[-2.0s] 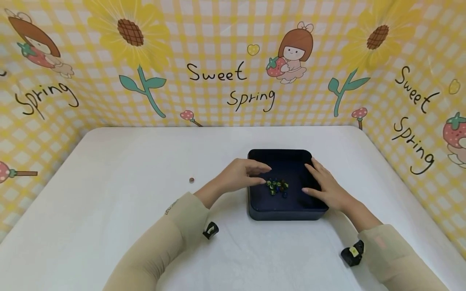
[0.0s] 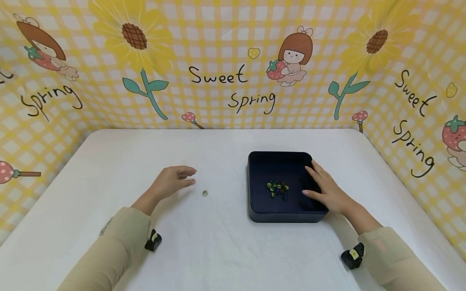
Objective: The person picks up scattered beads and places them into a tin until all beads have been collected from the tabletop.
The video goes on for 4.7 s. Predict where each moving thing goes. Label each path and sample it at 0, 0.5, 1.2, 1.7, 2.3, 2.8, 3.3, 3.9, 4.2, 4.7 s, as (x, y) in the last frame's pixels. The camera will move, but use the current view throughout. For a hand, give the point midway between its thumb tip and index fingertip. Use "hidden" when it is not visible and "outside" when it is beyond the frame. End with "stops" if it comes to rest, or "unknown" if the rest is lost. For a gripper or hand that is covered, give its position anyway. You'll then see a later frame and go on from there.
reddish-brown glass bead: hidden (193, 181) (195, 180) (202, 173) (223, 173) (242, 176) (259, 179) (269, 182) (274, 185) hidden
left hand: (189, 176) (189, 179) (189, 180) (196, 172) (217, 173) (235, 175) (252, 178) (262, 180) (267, 185) (265, 190)

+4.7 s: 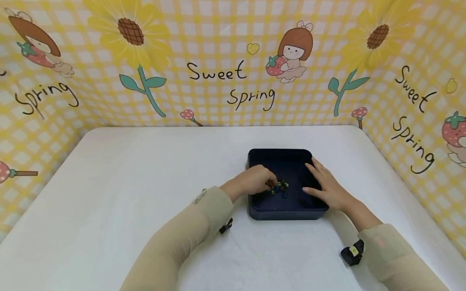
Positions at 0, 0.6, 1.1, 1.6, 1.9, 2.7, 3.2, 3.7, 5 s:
clear greenish glass bead: hidden hidden hidden hidden hidden hidden hidden (206, 190) (217, 181)
left hand: (265, 187) (264, 189) (263, 189) (266, 185) (259, 177) (229, 180) (212, 182) (203, 184) (212, 180)

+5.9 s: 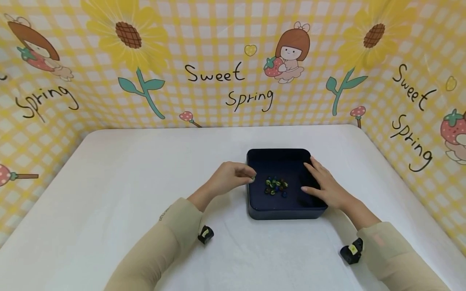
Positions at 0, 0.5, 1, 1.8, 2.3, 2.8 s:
clear greenish glass bead: (253, 178) (266, 177) hidden hidden hidden hidden
left hand: (246, 178) (260, 177) (262, 180) (261, 184) (261, 184) unknown

